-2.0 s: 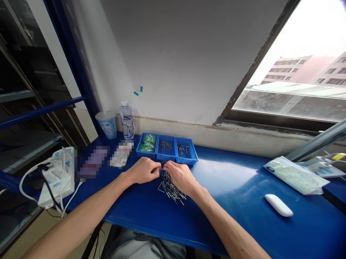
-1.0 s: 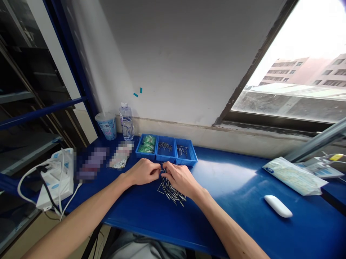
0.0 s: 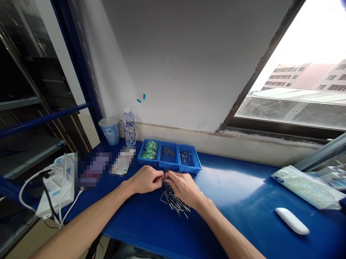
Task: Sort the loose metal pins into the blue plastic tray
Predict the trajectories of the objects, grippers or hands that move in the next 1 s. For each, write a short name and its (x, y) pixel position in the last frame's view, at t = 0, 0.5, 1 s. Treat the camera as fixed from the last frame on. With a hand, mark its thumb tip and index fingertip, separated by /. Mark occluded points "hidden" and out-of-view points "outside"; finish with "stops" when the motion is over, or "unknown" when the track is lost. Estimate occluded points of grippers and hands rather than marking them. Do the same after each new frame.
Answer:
left hand: (161, 179)/(158, 185) (135, 145)/(141, 150) (120, 125)/(101, 114)
right hand: (166, 178)/(165, 180) (191, 158)/(186, 159) (186, 157)/(183, 154)

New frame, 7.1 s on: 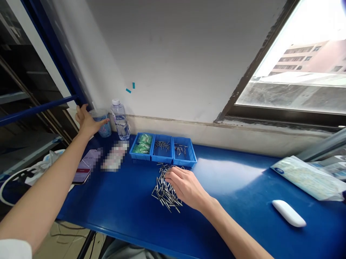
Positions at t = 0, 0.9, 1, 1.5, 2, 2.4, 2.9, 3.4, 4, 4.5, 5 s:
small metal pin: hidden hidden hidden hidden hidden hidden (162, 173) (193, 149) hidden hidden hidden
left hand: (109, 119)/(87, 104) (151, 171)/(156, 173) (151, 172)/(155, 175) (153, 168)/(154, 171) (159, 174)/(156, 175) (158, 172)/(157, 174) (161, 175)/(161, 178) (155, 167)/(157, 167) (157, 175)/(162, 170) (158, 175)/(162, 171) (158, 174)/(159, 176)
right hand: (169, 176)/(166, 181) (160, 174)/(158, 174) (160, 174)/(160, 175) (163, 170)/(158, 170) (162, 169)/(161, 172) (167, 170)/(162, 172) (164, 172)/(164, 179) (198, 155)/(197, 152) (163, 176)/(163, 177) (168, 173)/(167, 174) (165, 172)/(163, 173)

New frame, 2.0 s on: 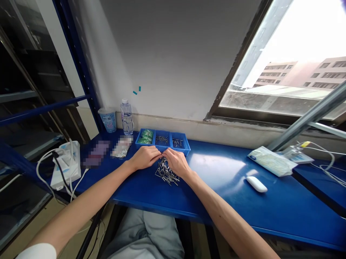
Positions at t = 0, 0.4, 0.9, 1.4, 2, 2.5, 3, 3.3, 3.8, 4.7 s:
small metal pin: hidden hidden (164, 156) (188, 135) hidden hidden hidden hidden hidden hidden
right hand: (164, 153)/(163, 157) (169, 152)/(164, 155) (166, 154)/(166, 160) (192, 139)/(191, 137) (164, 161)/(164, 163) (168, 159)/(167, 160) (166, 156)/(164, 158) (164, 157)/(164, 159) (165, 155)/(163, 160) (166, 156)/(163, 162)

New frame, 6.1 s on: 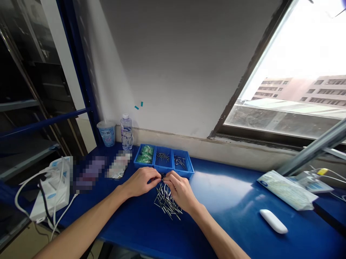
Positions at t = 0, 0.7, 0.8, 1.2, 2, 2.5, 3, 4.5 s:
small metal pin: (162, 179) (186, 164) hidden hidden hidden hidden hidden hidden
left hand: (161, 180)/(161, 182) (158, 172)/(157, 176) (158, 176)/(159, 177) (159, 183)/(163, 182) (159, 179)/(159, 181) (161, 184)/(160, 187) (160, 184)/(160, 187) (157, 187)/(156, 189)
right hand: (167, 178)/(164, 183) (187, 166)/(183, 165) (188, 164)/(189, 156) (166, 184)/(164, 183) (166, 183)/(164, 185) (165, 183)/(162, 186) (164, 183)/(162, 185) (167, 184)/(165, 188)

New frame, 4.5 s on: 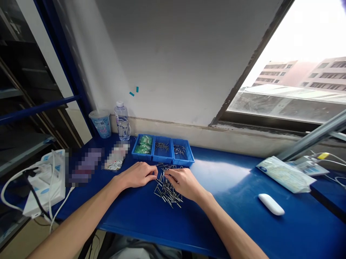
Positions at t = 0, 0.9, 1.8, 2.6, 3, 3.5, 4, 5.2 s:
small metal pin: hidden hidden hidden hidden hidden (161, 172) (174, 163) hidden
left hand: (156, 177)/(155, 179) (156, 174)/(153, 178) (160, 175)/(158, 179) (160, 173)/(157, 178) (160, 172)/(159, 176) (160, 172)/(159, 176) (155, 161)/(155, 165) (156, 164)/(154, 166)
right hand: (166, 174)/(164, 178) (162, 177)/(162, 178) (163, 174)/(161, 176) (164, 172)/(161, 175) (165, 172)/(162, 175) (165, 171)/(163, 175) (180, 161)/(175, 165) (180, 159)/(178, 160)

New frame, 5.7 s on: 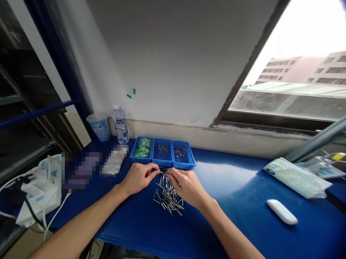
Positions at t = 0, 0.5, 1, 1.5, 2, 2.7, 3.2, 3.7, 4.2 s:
small metal pin: hidden hidden hidden hidden (161, 177) (163, 173) (185, 156) hidden hidden
left hand: (159, 171)/(159, 172) (159, 176)/(161, 175) (157, 180)/(158, 180) (158, 180)/(160, 180) (159, 179)/(161, 179) (158, 174)/(158, 177) (155, 170)/(157, 170) (159, 174)/(161, 173) (157, 170)/(157, 171)
right hand: (169, 174)/(167, 176) (167, 174)/(166, 176) (161, 178)/(162, 175) (163, 179)/(164, 183) (164, 178)/(163, 181) (175, 171)/(166, 174) (187, 158)/(185, 155) (169, 172)/(166, 171) (167, 175)/(165, 173)

